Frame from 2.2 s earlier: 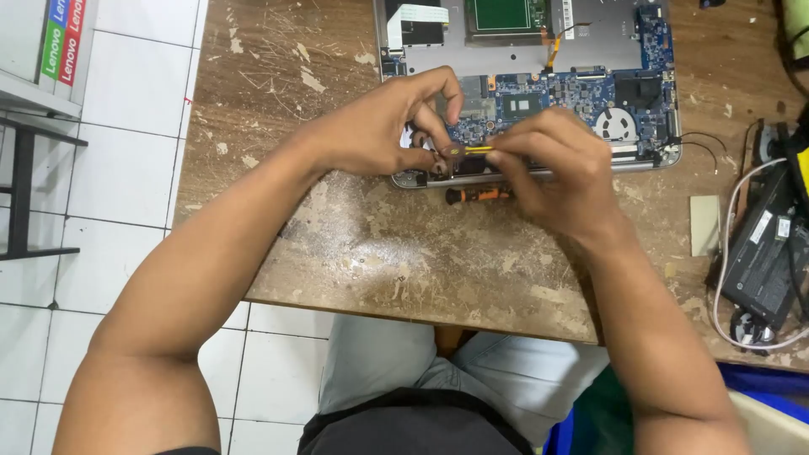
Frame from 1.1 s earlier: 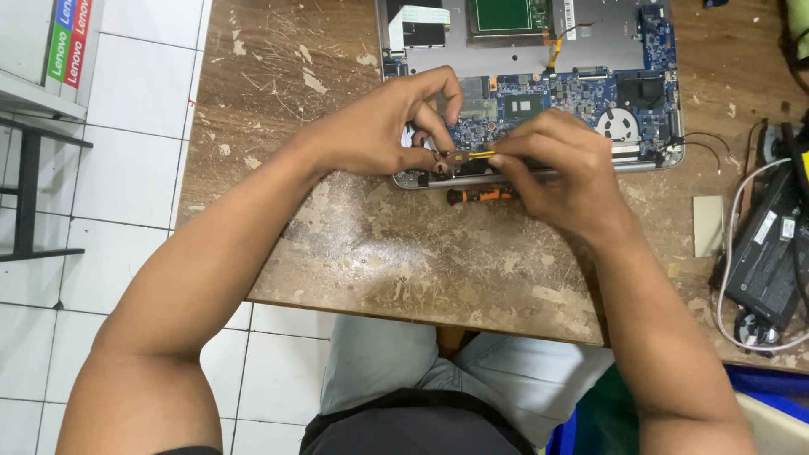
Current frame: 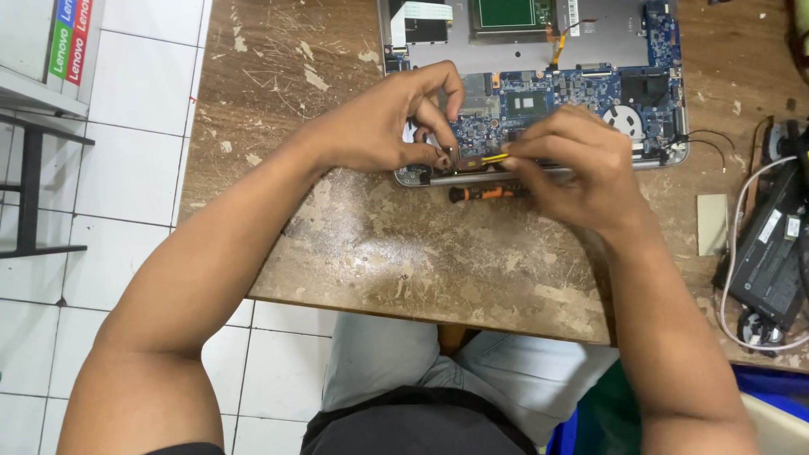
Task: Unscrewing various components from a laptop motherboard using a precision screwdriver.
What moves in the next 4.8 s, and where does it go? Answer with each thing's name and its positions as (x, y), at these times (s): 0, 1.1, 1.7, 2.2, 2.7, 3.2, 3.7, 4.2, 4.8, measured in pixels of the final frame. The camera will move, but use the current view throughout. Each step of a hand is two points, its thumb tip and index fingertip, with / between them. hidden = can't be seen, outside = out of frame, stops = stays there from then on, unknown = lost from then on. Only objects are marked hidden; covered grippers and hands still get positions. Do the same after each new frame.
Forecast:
yellow and red toothbrush: (528, 154) (534, 143) (515, 165) (512, 168) (519, 166) (547, 144) (541, 148) (532, 154) (505, 172)
black laptop cable with connector: (446, 162) (454, 168) (456, 183) (456, 184) (456, 180) (453, 163) (449, 170) (442, 166) (432, 176)
left hand: (436, 166)/(454, 128) (446, 179)/(464, 136) (452, 194)/(470, 142) (448, 198)/(470, 146) (451, 192)/(466, 141) (450, 166)/(458, 141) (443, 176)/(456, 159) (428, 166)/(417, 167) (428, 179)/(419, 168)
right hand: (504, 161)/(510, 160) (509, 145)/(518, 142) (493, 169)/(492, 168) (487, 171)/(488, 172) (496, 171)/(500, 171) (522, 142)/(526, 144) (517, 148)/(519, 144) (506, 159)/(509, 152) (483, 177)/(481, 174)

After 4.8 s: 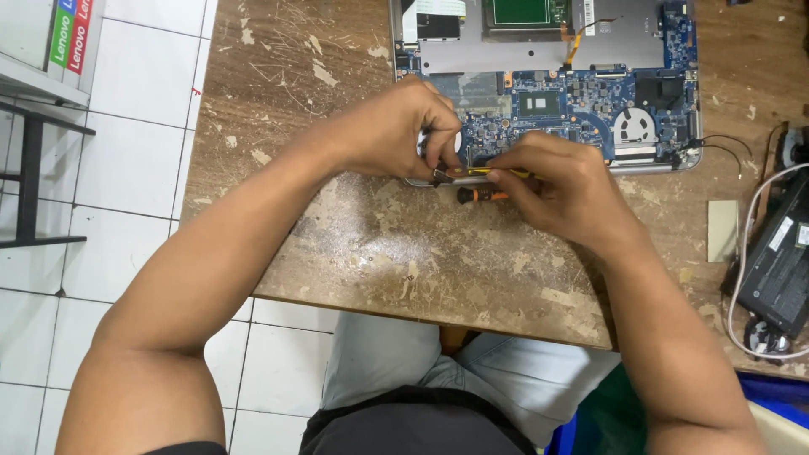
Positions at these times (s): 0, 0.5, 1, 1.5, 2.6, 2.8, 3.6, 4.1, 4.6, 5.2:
yellow and red toothbrush: (516, 173) (516, 173) (497, 187) (511, 186) (511, 184) (512, 192) (498, 190) (505, 190) (516, 192) (531, 176)
black laptop cable with connector: (441, 176) (446, 164) (443, 163) (445, 164) (449, 163) (444, 166) (443, 165) (446, 166) (447, 166) (463, 151)
left hand: (437, 179)/(428, 168) (427, 162)/(416, 153) (430, 165)/(426, 151) (430, 163)/(430, 150) (436, 163)/(437, 148) (430, 161)/(437, 148) (439, 165)/(441, 150) (433, 164)/(436, 151) (434, 162)/(436, 150) (467, 169)/(453, 143)
right hand: (493, 178)/(491, 175) (491, 171)/(496, 173) (471, 187)/(484, 191) (491, 186)/(500, 195) (484, 180)/(501, 189) (487, 191)/(501, 198) (471, 186)/(484, 190) (484, 189)/(496, 197) (492, 188)/(508, 199) (514, 170)/(527, 183)

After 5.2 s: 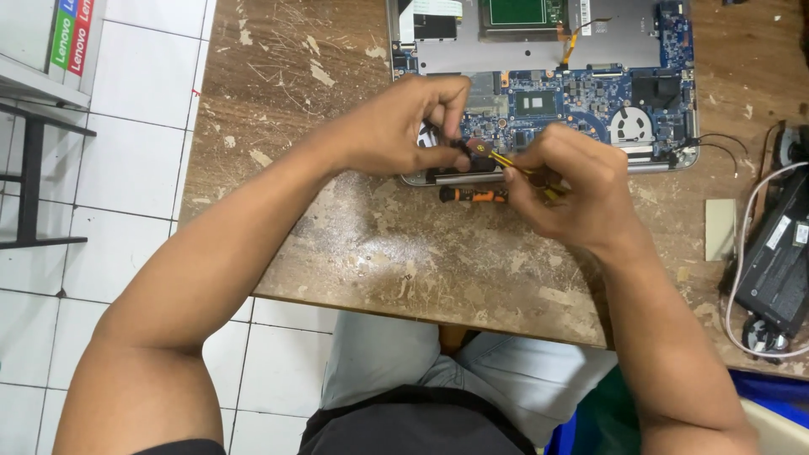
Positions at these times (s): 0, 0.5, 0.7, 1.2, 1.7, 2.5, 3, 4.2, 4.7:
yellow and red toothbrush: (528, 174) (517, 176) (530, 156) (521, 169) (525, 154) (546, 147) (558, 132) stops
left hand: (464, 167)/(450, 141) (450, 148)/(447, 131) (453, 152)/(449, 131) (451, 150)/(447, 132) (452, 153)/(445, 135) (465, 161)/(479, 145) (469, 163)/(480, 144) (467, 164)/(461, 157) (459, 163)/(452, 161)
right hand: (512, 168)/(524, 181) (497, 174)/(505, 178) (513, 155)/(522, 166) (501, 167)/(511, 174) (513, 151)/(516, 158) (527, 138)/(532, 144) (496, 159)/(493, 144) (493, 175)/(469, 169) (488, 167)/(474, 172)

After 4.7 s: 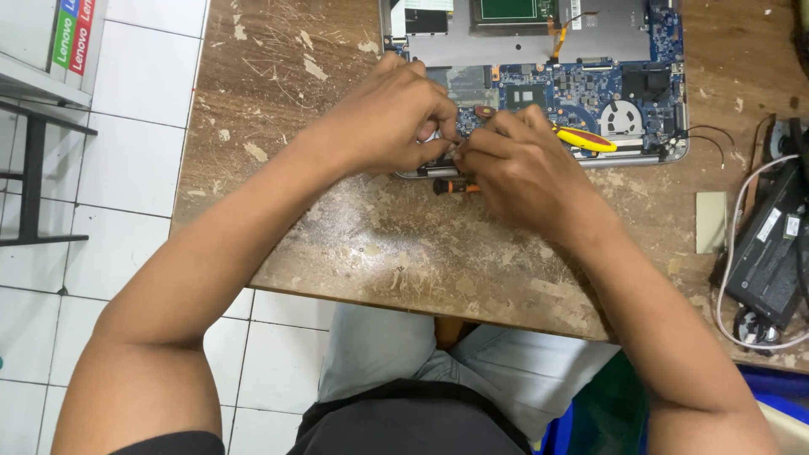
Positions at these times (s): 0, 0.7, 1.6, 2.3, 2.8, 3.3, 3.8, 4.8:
black laptop cable with connector: (454, 152) (430, 163) stops
left hand: (449, 157)/(442, 154) (419, 166)/(421, 155) (422, 168)/(422, 161) (428, 176)/(421, 162) (427, 164)/(425, 161) (418, 178)/(424, 162) (430, 169)/(425, 161) (425, 175)/(421, 159)
right hand: (478, 160)/(465, 165) (439, 179)/(438, 160) (452, 164)/(441, 162) (442, 174)/(436, 164) (447, 162)/(446, 167) (444, 161)/(439, 151) (442, 169)/(432, 142) (442, 177)/(431, 145)

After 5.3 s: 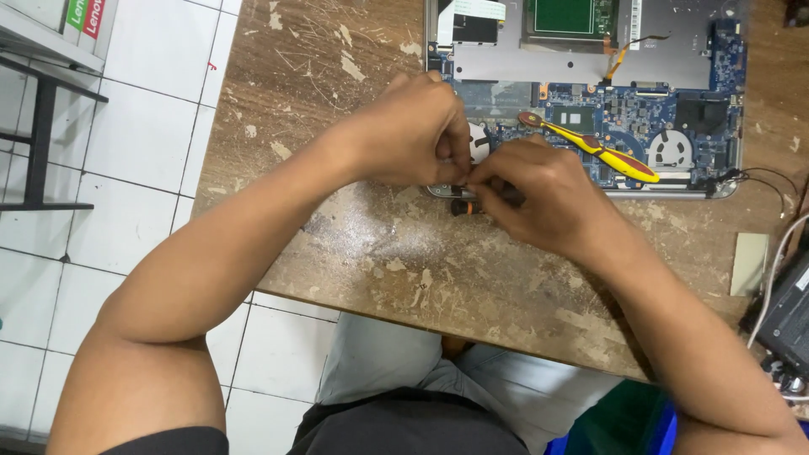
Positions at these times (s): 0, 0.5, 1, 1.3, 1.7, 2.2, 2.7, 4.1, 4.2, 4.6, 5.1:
orange and black precision screwdriver: (473, 207) (473, 207) (473, 207) (473, 207) (473, 207) (473, 207) (473, 207) (473, 207) (473, 207) (501, 215) (590, 150)
black laptop cable with connector: (464, 185) (469, 182) (473, 176) (484, 169) (486, 168) (487, 161) (481, 166) (464, 169) (463, 169) (483, 169) (487, 171)
left hand: (464, 181)/(462, 179) (460, 183)/(456, 178) (468, 180)/(465, 179) (474, 196)/(461, 184) (474, 194)/(455, 184) (469, 166)/(468, 170) (455, 185)/(465, 177) stops
right hand: (476, 187)/(472, 189) (479, 188)/(477, 166) (483, 179)/(483, 162) (495, 164)/(504, 138) (499, 163)/(503, 142) (504, 158)/(506, 143) (500, 161)/(486, 177) (497, 168)/(485, 186) (502, 169)/(476, 183) (536, 206)/(521, 207) (535, 170)/(549, 146)

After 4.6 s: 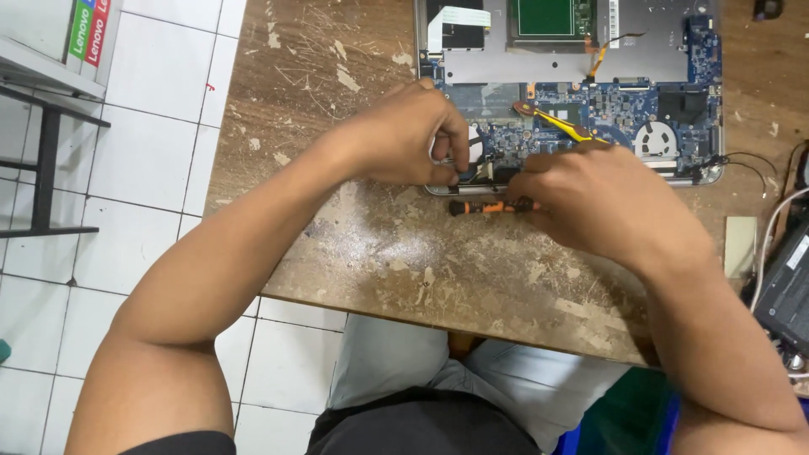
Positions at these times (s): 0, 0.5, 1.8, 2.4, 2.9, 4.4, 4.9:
orange and black precision screwdriver: (497, 207) (574, 140) (539, 154) (579, 145) (513, 214) (482, 210) (482, 210)
left hand: (457, 187)/(460, 173) (454, 188)/(474, 177) (459, 187)/(470, 172) (454, 185)/(465, 167) (482, 155)/(474, 150) (475, 174)/(462, 181) (462, 191)/(459, 193)
right hand: (530, 200)/(517, 202) (527, 165)/(539, 141) (490, 175)/(513, 159) (526, 150)/(551, 146) (509, 225)/(520, 223) (503, 165)/(502, 163) (498, 174)/(494, 172)

